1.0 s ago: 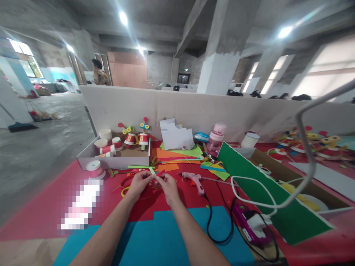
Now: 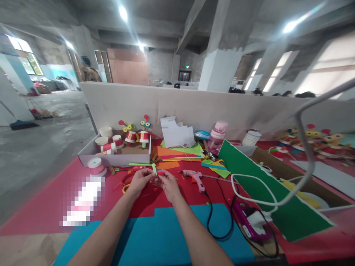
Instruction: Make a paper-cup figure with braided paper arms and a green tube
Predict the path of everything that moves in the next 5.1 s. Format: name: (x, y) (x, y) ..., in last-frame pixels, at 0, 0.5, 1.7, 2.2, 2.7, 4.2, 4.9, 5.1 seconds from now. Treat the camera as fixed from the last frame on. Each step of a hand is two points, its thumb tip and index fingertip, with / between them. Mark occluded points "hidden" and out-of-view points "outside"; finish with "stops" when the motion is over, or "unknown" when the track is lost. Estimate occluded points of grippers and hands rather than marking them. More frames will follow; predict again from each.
short light-green tube: (154, 169) (154, 169) (156, 168) (156, 169) (157, 169) (161, 174) stops

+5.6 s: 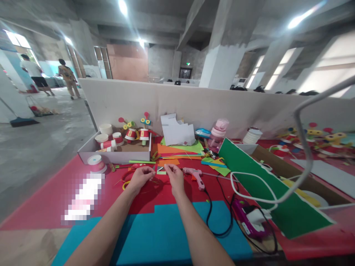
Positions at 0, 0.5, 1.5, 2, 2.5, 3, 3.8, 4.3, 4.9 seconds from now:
short light-green tube: (161, 173) (163, 179) (159, 173) (153, 174) (155, 171) (153, 172) (153, 172) (156, 169) (153, 170)
right hand: (164, 166)/(164, 167) (161, 169)/(160, 170) (157, 172)/(158, 171) (157, 172)/(157, 171) (158, 170)/(158, 170) (157, 172)/(158, 172) (156, 171)/(158, 173) (159, 169)/(161, 172) (156, 172)/(157, 173)

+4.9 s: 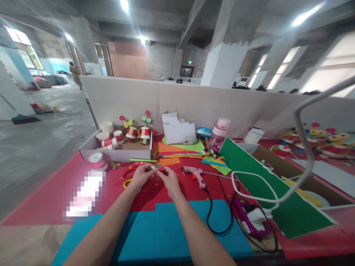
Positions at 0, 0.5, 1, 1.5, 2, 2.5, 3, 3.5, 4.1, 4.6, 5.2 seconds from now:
right hand: (157, 170)/(158, 171) (158, 169)/(158, 170) (158, 170)/(158, 169) (158, 170)/(159, 169) (165, 165)/(165, 167) (159, 170)/(159, 169) (158, 170)/(159, 169) (160, 168)/(159, 169) (158, 170)/(158, 170) stops

